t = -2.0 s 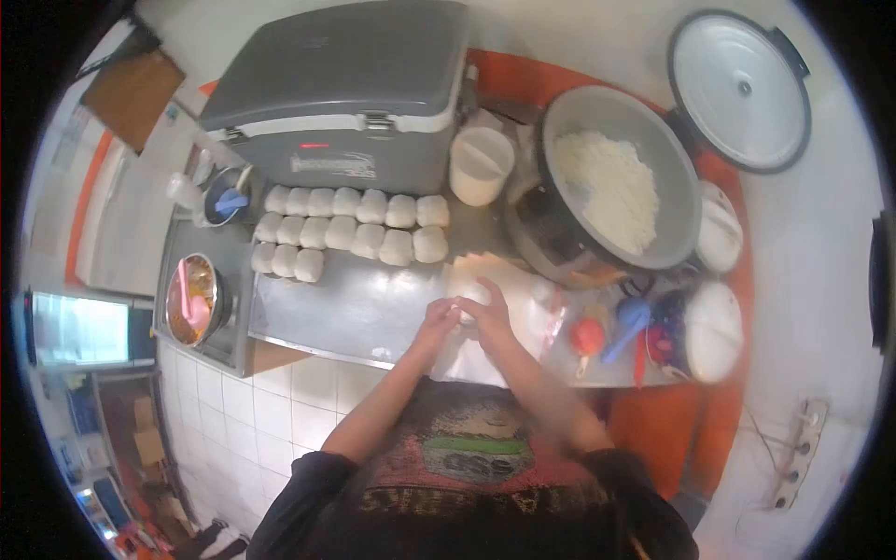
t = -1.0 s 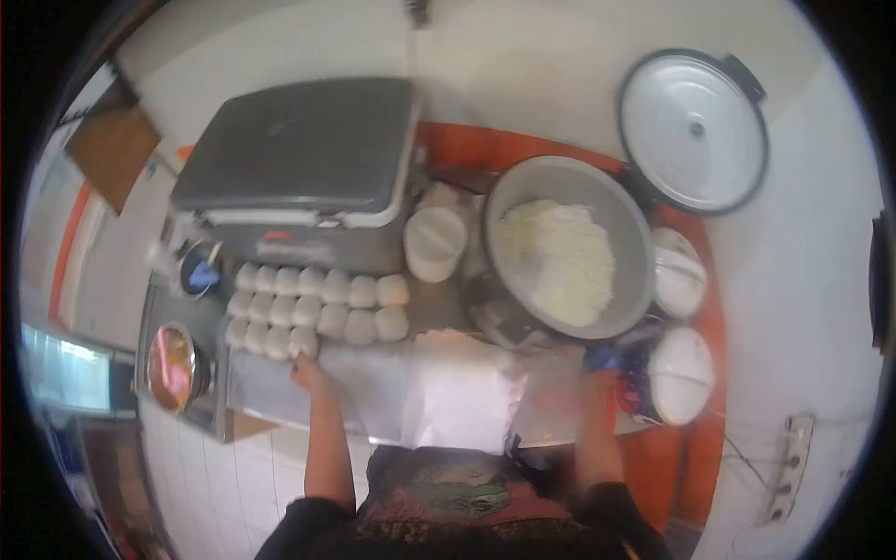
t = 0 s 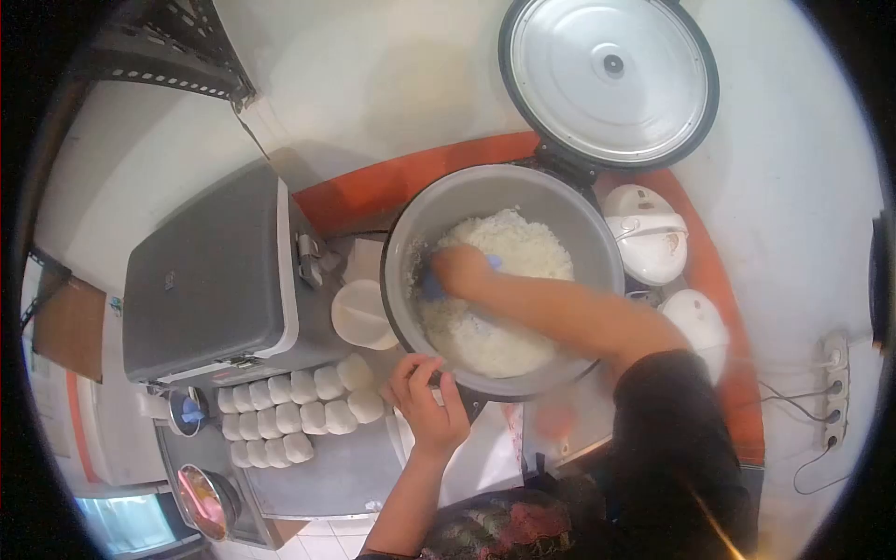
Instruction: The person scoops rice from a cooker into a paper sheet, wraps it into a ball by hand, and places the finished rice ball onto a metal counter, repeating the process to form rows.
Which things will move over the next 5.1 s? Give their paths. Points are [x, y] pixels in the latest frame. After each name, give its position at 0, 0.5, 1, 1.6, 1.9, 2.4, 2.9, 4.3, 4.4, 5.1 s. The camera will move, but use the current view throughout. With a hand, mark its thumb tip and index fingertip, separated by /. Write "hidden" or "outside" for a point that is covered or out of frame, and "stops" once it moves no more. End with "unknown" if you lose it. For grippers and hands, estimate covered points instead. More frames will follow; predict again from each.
blue plastic rice scoop: [437, 280] [442, 283] [460, 338] [510, 334] [493, 478] [457, 457] [542, 425] [575, 376] stops
left hand: [447, 378]/[436, 358] [449, 377]/[435, 358] [446, 378]/[431, 367] [440, 436]/[434, 429] [437, 476]/[430, 429] [429, 471]/[425, 427] [429, 441]/[426, 417] [431, 481]/[424, 478] [442, 495]/[436, 496] [448, 471]/[445, 468]
right hand: [447, 279]/[445, 274] [462, 300]/[465, 293] [488, 345]/[481, 333] [511, 353]/[506, 345] [500, 489]/[490, 476] [484, 476]/[462, 459] [548, 461]/[561, 431] [488, 475]/[466, 460] [479, 481]/[466, 462] [476, 459]/[477, 457]

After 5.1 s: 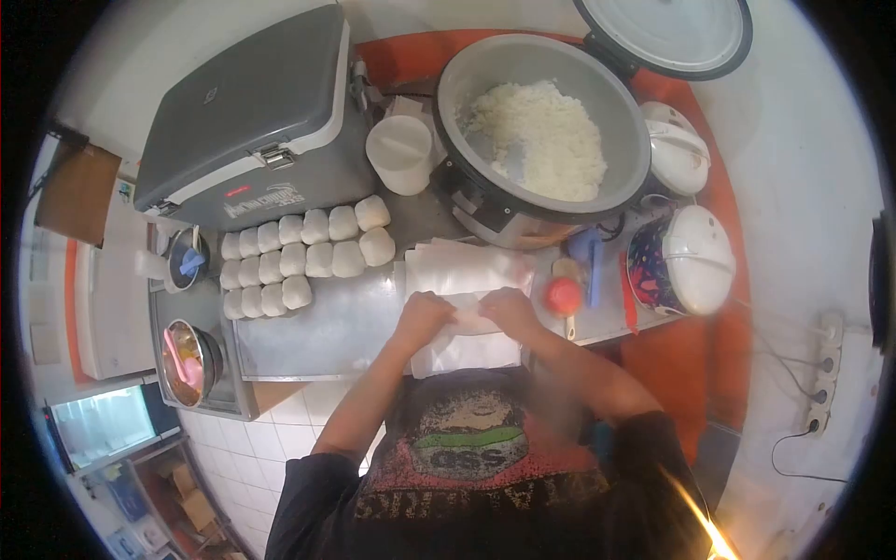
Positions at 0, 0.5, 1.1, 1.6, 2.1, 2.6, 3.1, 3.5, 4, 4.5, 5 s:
blue plastic rice scoop: [589, 255] [589, 255] [589, 255] [589, 255] [589, 255] [589, 255] [589, 255] [591, 251] [681, 222] [498, 100] [499, 105]
paper-wrapped rice ball: [465, 314] [458, 309] [459, 312] [461, 307] [451, 306] [425, 284] [325, 294] stops
left hand: [451, 323]/[449, 319] [428, 303]/[430, 301] [434, 330]/[438, 312] [438, 301]/[437, 299] [433, 322]/[438, 313] [416, 306]/[412, 288] [321, 299]/[325, 297] [321, 298]/[321, 302] [389, 259]/[370, 247] [513, 167]/[472, 126] [509, 156]/[467, 125]
right hand: [483, 313]/[484, 314] [487, 301]/[483, 297] [494, 321]/[482, 308] [481, 288]/[480, 286] [441, 314]/[466, 296] [413, 284]/[435, 255] [520, 265]/[526, 252] [601, 262]/[613, 250] [669, 238]/[689, 231] [513, 101]/[510, 84] [518, 105]/[516, 105]

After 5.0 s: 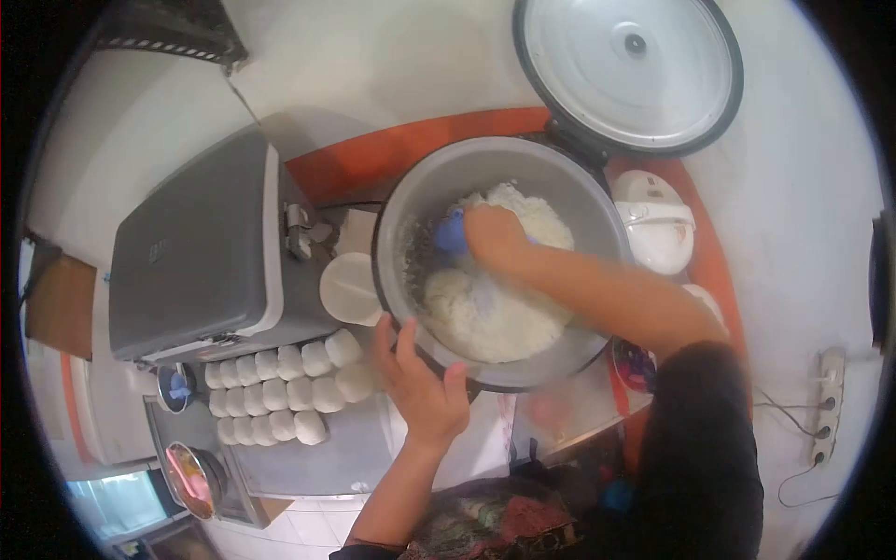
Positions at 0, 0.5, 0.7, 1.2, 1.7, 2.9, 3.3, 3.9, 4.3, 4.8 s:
blue plastic rice scoop: [454, 234] [446, 305] [460, 322] [492, 300] [487, 475] [582, 391] [580, 358] stops
left hand: [457, 361]/[406, 323] [458, 362]/[409, 320] [460, 366]/[408, 321] [438, 408]/[403, 381] [422, 463]/[419, 413] [428, 413]/[427, 397] [428, 435]/[428, 433] [392, 432]/[394, 425] [434, 484]/[423, 489] [442, 467]/[444, 459]
right hand: [475, 231]/[473, 228] [467, 306]/[467, 304] [496, 332]/[504, 330] [492, 315]/[487, 312] [491, 484]/[478, 465] [577, 413]/[595, 389] [554, 403]/[563, 386] [476, 463]/[449, 444] [467, 466]/[450, 445] [456, 453]/[455, 443]

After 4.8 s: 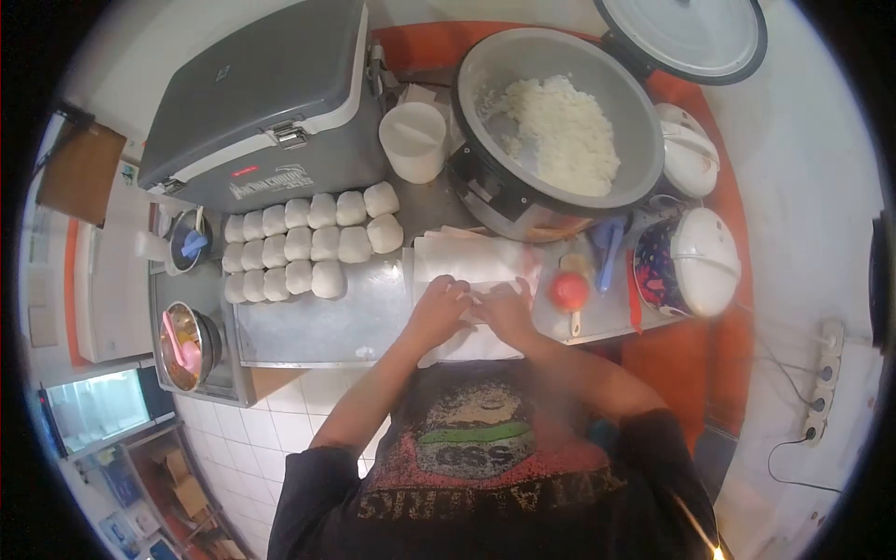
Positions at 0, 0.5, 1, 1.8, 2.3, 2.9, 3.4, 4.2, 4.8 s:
blue plastic rice scoop: [608, 244] [608, 244] [608, 244] [608, 244] [608, 244] [608, 244] [608, 244] [677, 249] [542, 86]
paper-wrapped rice ball: [469, 307] [471, 300] [468, 301] [472, 294] [464, 291] [403, 283] [360, 273] stops
left hand: [467, 317]/[473, 305] [445, 288]/[444, 286] [443, 300]/[447, 292] [451, 299]/[450, 298] [450, 313]/[451, 304] [399, 295]/[400, 284] [347, 272]/[350, 275] [399, 266]/[379, 262] [526, 172]/[499, 132]
right hand: [478, 314]/[479, 304] [500, 289]/[498, 287] [495, 297]/[490, 284] [491, 281]/[495, 276] [450, 298]/[473, 276] [403, 275]/[425, 255] [605, 275]/[620, 271] [660, 284]/[668, 265] [560, 95]/[565, 75]

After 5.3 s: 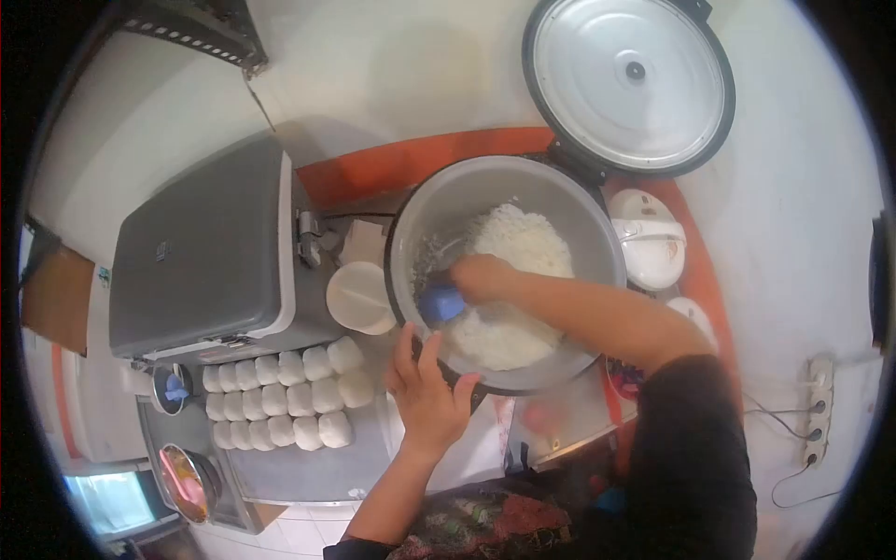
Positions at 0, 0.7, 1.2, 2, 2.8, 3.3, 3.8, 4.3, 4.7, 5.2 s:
blue plastic rice scoop: [442, 302] [452, 319] [500, 328] [445, 445] [502, 428] [571, 373] stops
paper-wrapped rice ball: hidden hidden hidden hidden [443, 443] [446, 441] [458, 456] [435, 461] stops
left hand: [472, 374]/[435, 337] [471, 368]/[432, 331] [461, 389]/[424, 356] [416, 471]/[415, 416] [414, 433]/[418, 408] [435, 416]/[433, 404] [426, 442]/[430, 439] [420, 456]/[423, 448] [394, 438]/[401, 430] [411, 470]/[412, 474]
right hand: [466, 282]/[455, 275] [478, 325]/[478, 323] [510, 341]/[503, 341] [465, 455]/[460, 433] [514, 464]/[521, 431] [568, 397]/[577, 378] [461, 425]/[458, 421] [434, 454]/[431, 428] [463, 472]/[446, 448] [459, 475]/[451, 457]

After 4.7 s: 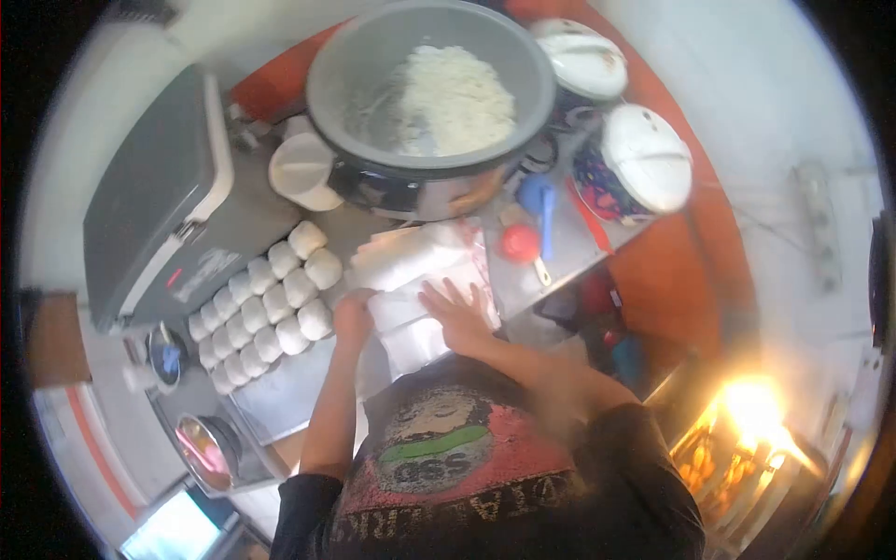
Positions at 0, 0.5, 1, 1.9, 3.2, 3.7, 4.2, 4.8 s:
paper-wrapped rice ball: [417, 308] [418, 309] [419, 315] [420, 297] [415, 299] [372, 282] [347, 311] [343, 298]
left hand: [370, 304]/[374, 293] [397, 335]/[400, 341] [415, 319]/[410, 308] [396, 300]/[396, 296] [407, 327]/[404, 314] [369, 311]/[360, 298] [338, 320]/[344, 315] [328, 320]/[326, 326]
right hand: [450, 321]/[424, 297] [446, 325]/[431, 305] [441, 314]/[435, 303] [441, 277]/[437, 271] [405, 309]/[422, 281] [351, 302]/[362, 262] [427, 263]/[429, 238] [535, 205]/[556, 194]

